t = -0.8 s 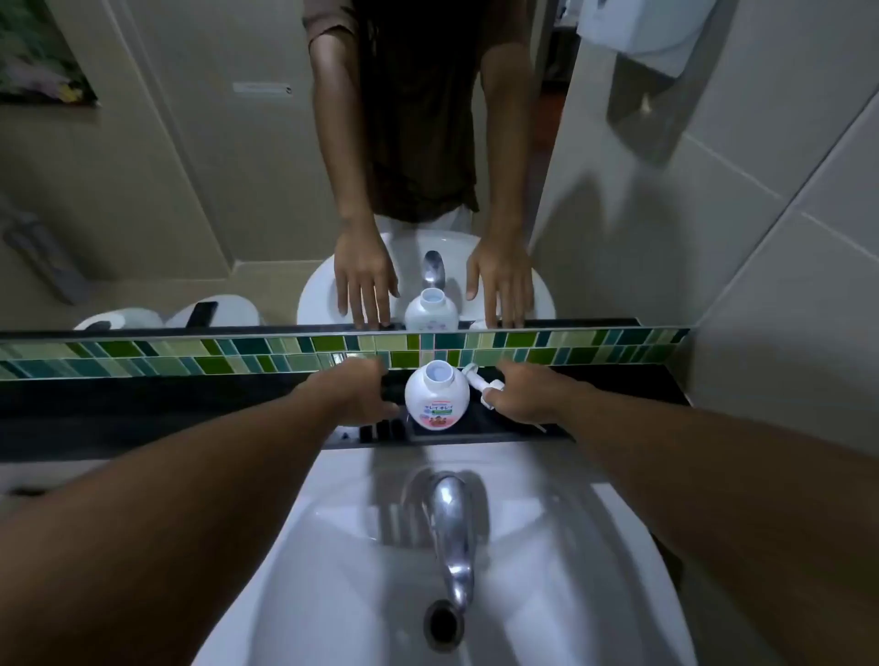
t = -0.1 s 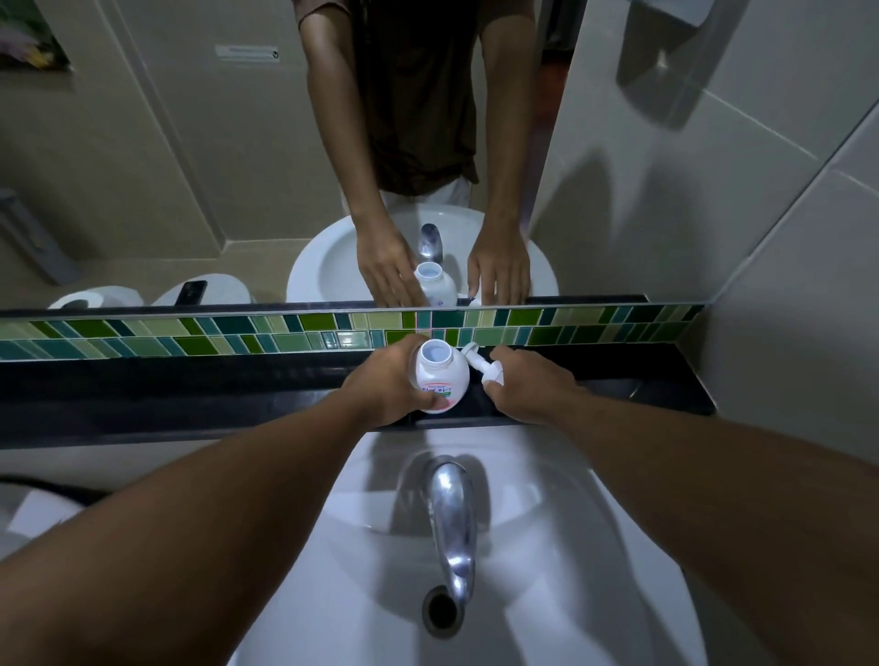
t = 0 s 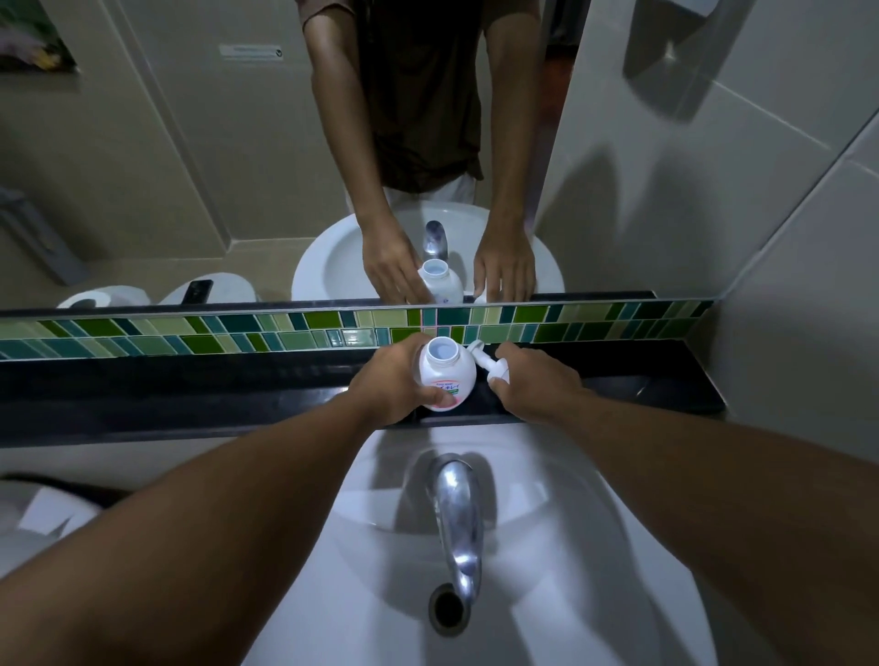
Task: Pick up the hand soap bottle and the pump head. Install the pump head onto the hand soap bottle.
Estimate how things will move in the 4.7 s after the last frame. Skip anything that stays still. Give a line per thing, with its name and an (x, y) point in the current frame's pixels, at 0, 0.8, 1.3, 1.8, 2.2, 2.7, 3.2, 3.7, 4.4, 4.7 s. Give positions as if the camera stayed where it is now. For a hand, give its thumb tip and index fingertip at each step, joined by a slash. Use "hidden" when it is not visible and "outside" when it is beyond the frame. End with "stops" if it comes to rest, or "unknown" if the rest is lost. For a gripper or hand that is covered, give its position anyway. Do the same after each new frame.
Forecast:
white pump head: (492, 365) (493, 274) (467, 251) (440, 323) (443, 333) stops
right hand: (494, 373)/(502, 367) (485, 303)/(513, 287) (458, 286)/(489, 265) (432, 352)/(460, 335) (435, 365)/(462, 350) (420, 371)/(458, 304) (415, 360)/(452, 345) (453, 362)/(438, 331) (411, 366)/(463, 335) (450, 369)/(461, 303)

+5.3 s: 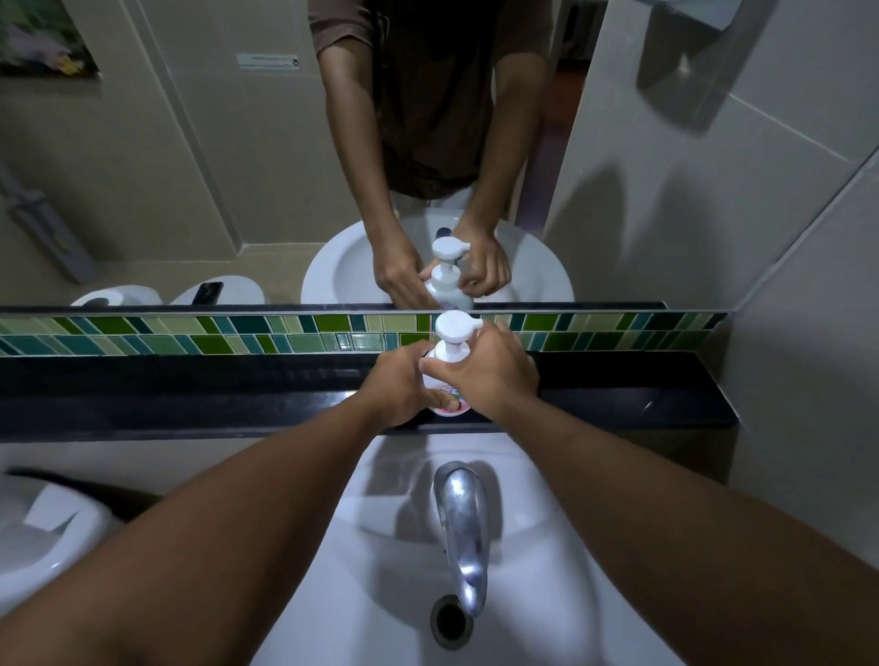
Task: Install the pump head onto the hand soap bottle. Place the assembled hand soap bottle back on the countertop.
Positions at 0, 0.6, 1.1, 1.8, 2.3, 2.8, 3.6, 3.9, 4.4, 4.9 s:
right hand: (417, 363)/(461, 337) (446, 375)/(449, 351) (432, 354)/(469, 346) (442, 367)/(448, 348) (440, 362)/(456, 341) (464, 347)/(461, 308) (448, 345)/(456, 308) (450, 345)/(454, 308) (456, 381)/(474, 334) (453, 384)/(471, 343)

